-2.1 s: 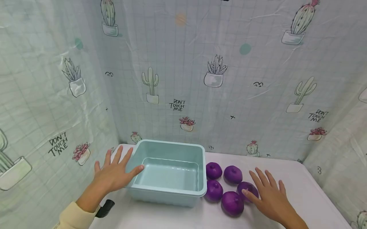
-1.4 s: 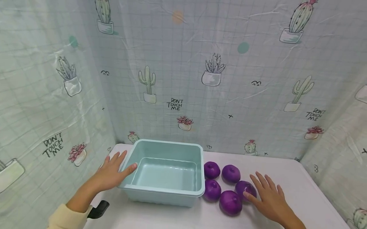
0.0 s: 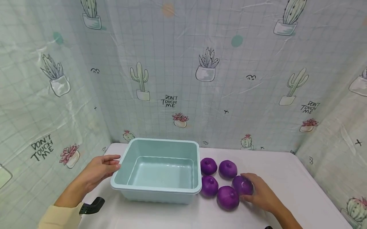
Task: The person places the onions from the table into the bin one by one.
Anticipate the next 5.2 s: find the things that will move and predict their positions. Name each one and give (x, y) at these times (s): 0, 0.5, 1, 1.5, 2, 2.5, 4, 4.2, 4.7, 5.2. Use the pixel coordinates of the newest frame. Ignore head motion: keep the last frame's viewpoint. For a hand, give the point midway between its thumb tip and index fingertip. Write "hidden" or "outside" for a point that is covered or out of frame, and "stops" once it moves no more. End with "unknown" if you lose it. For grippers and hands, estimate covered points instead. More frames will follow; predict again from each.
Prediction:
purple onion: (243, 186) (244, 184) (244, 182) (243, 177) (235, 175) (226, 172) (195, 161) (189, 161) (177, 157) (167, 155)
right hand: (240, 186) (240, 185) (240, 183) (239, 180) (231, 176) (222, 176) (191, 165) (186, 164) (174, 161) (163, 159)

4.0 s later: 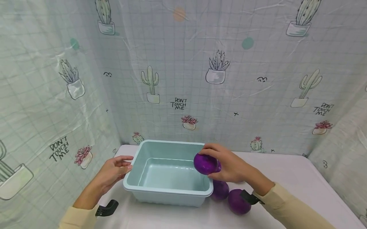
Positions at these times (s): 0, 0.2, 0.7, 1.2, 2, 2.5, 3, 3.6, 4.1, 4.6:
purple onion: (206, 163) (200, 163) (189, 159) (178, 157) (166, 157) (161, 157) (156, 160) (155, 164) (155, 166) (164, 170)
right hand: (203, 167) (197, 166) (185, 163) (174, 161) (162, 161) (157, 160) (153, 163) (152, 166) (152, 168) (152, 165)

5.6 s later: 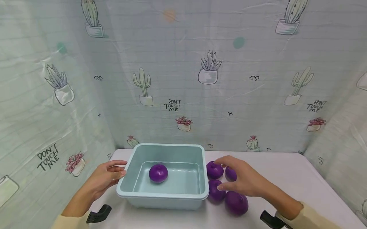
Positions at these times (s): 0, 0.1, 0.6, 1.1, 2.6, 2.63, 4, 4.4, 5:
purple onion: (236, 202) (236, 202) (236, 202) (239, 202) (216, 184) (215, 183) (171, 168) (156, 167) (148, 175)
right hand: (214, 176) (222, 182) (234, 202) (232, 204) (212, 188) (211, 188) (166, 173) (153, 171) (144, 178)

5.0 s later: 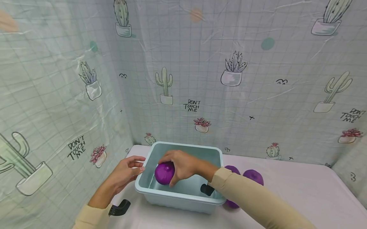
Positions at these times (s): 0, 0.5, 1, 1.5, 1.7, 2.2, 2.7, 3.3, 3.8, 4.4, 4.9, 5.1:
purple onion: (165, 173) (162, 178) (162, 181) (163, 186) stops
purple onion: (253, 178) (253, 178) (253, 178) (253, 178) (253, 178) (253, 178) (253, 178) (255, 181) (259, 181) (257, 180) (246, 179) (241, 178)
right hand: (162, 176) (159, 182) (159, 184) (160, 177) (172, 162) (221, 149) (260, 172) (252, 181) (255, 181) (250, 179) (242, 179) (237, 179)

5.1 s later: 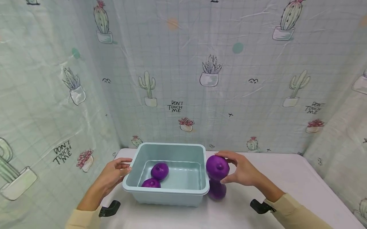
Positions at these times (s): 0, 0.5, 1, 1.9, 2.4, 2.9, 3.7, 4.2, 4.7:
purple onion: (217, 167) (201, 163) (182, 157) (167, 152) (170, 153) (172, 156) (173, 162) (171, 167) (171, 166)
right hand: (217, 170) (202, 165) (184, 159) (166, 154) (169, 155) (171, 157) (172, 164) (171, 168) (171, 167)

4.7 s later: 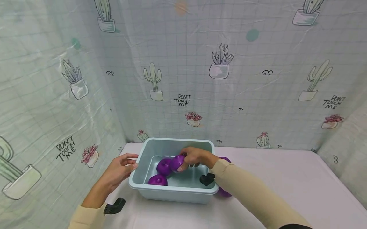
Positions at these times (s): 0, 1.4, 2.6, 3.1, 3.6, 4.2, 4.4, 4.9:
purple onion: (178, 163) (185, 171) stops
purple onion: (224, 192) (224, 192) (223, 184) (224, 184) (230, 185) (229, 181) (220, 177) (196, 171)
right hand: (178, 164) (230, 163) (220, 185) (221, 186) (229, 186) (231, 182) (221, 178) (196, 172)

